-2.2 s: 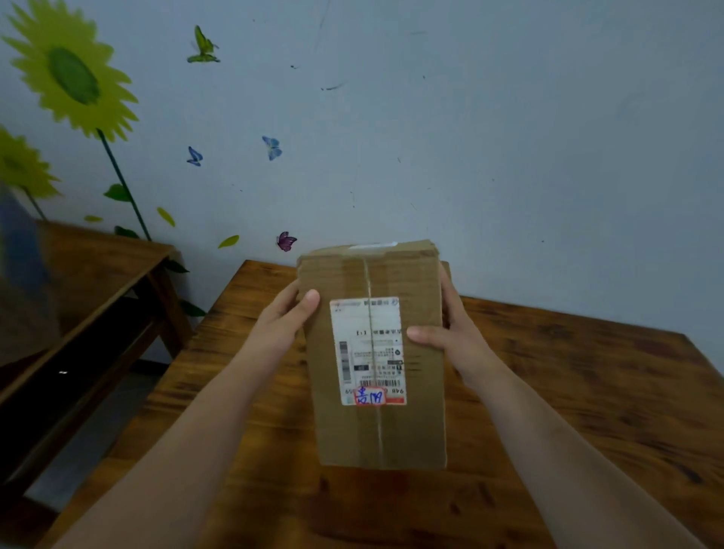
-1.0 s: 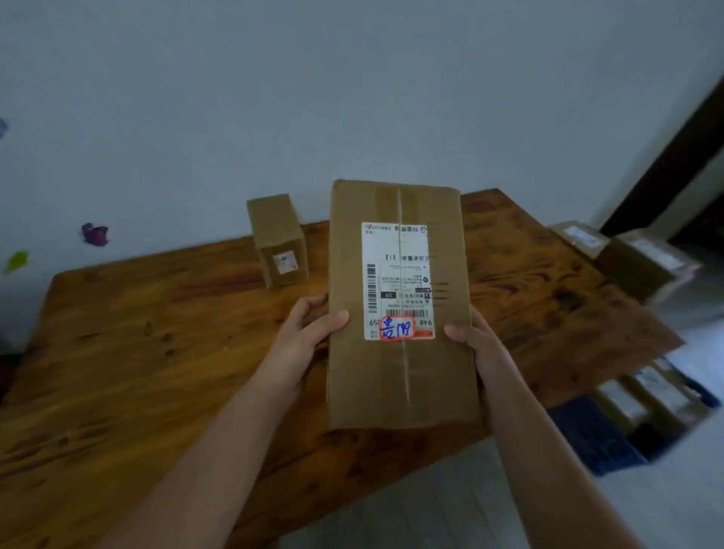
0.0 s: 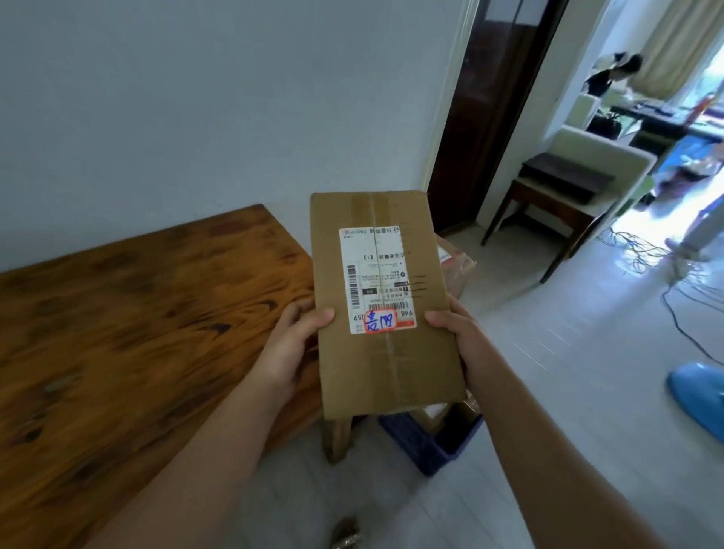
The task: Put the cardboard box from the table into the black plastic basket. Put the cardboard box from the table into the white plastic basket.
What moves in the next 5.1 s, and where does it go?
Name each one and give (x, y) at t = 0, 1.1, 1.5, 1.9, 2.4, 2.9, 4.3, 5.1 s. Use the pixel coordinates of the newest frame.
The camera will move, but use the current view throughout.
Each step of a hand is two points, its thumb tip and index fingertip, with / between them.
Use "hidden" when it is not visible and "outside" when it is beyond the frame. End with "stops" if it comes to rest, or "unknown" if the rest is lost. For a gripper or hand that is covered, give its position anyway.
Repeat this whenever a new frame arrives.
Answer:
long cardboard box with red-outlined label: (382, 301) (418, 184) (387, 260) (386, 299) (390, 317) (397, 329) (400, 293) (470, 296)
left hand: (334, 311)/(327, 305) (392, 196)/(380, 196) (371, 269)/(364, 266) (373, 307)/(368, 302) (376, 323)/(378, 323) (380, 327)/(379, 334) (393, 287)/(374, 282) (400, 259)/(366, 248)
right hand: (419, 321)/(415, 289) (427, 190)/(419, 182) (399, 253)/(396, 246) (401, 291)/(399, 282) (402, 311)/(402, 301) (414, 321)/(411, 312) (409, 288)/(406, 279) (428, 240)/(417, 227)

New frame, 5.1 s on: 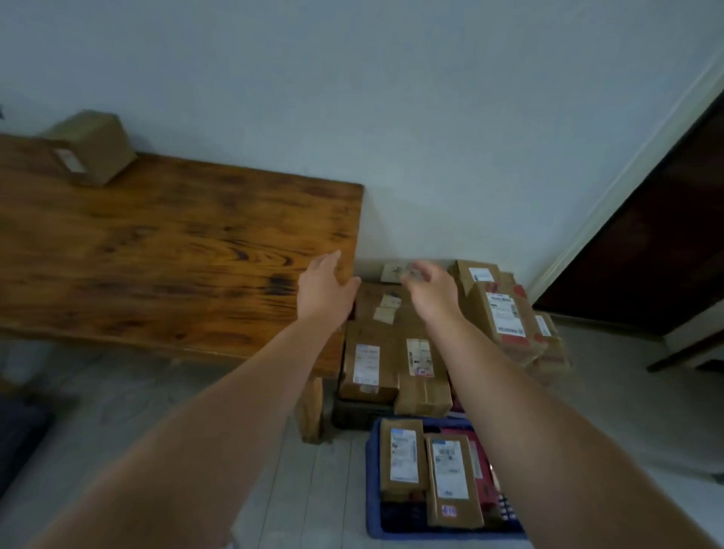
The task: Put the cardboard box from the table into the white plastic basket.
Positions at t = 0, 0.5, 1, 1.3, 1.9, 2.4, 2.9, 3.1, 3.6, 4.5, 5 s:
small cardboard box with yellow-cornered label: (90, 147) (90, 147) (90, 147) (90, 147) (88, 145) (56, 139) (39, 132) (41, 140) (44, 149) (36, 156) (49, 181)
left hand: (354, 272)/(332, 244) (92, 198)/(67, 172) outside outside (39, 146)/(45, 132) outside outside outside outside outside outside
right hand: (404, 272)/(415, 256) (144, 192)/(167, 179) (58, 156)/(81, 152) (65, 148)/(92, 148) (57, 149)/(79, 139) (5, 122)/(40, 104) outside/(9, 90) outside/(9, 93) outside/(41, 97) outside/(27, 131) outside/(35, 143)

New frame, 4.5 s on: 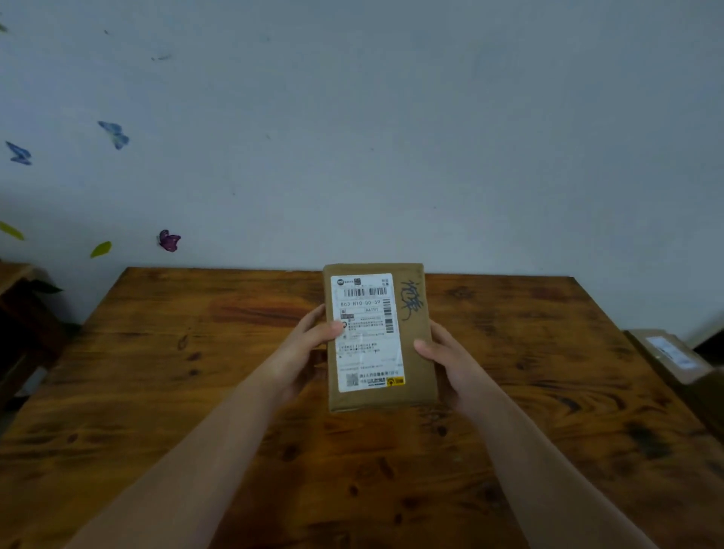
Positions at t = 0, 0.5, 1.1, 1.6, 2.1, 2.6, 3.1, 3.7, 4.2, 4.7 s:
small cardboard box with yellow-cornered label: (379, 336) (462, 384) outside outside outside outside outside outside outside outside
left hand: (348, 331)/(340, 310) (427, 349)/(423, 331) outside outside outside outside outside outside outside outside
right hand: (403, 349)/(406, 318) (507, 388)/(487, 352) outside outside outside outside outside outside outside outside

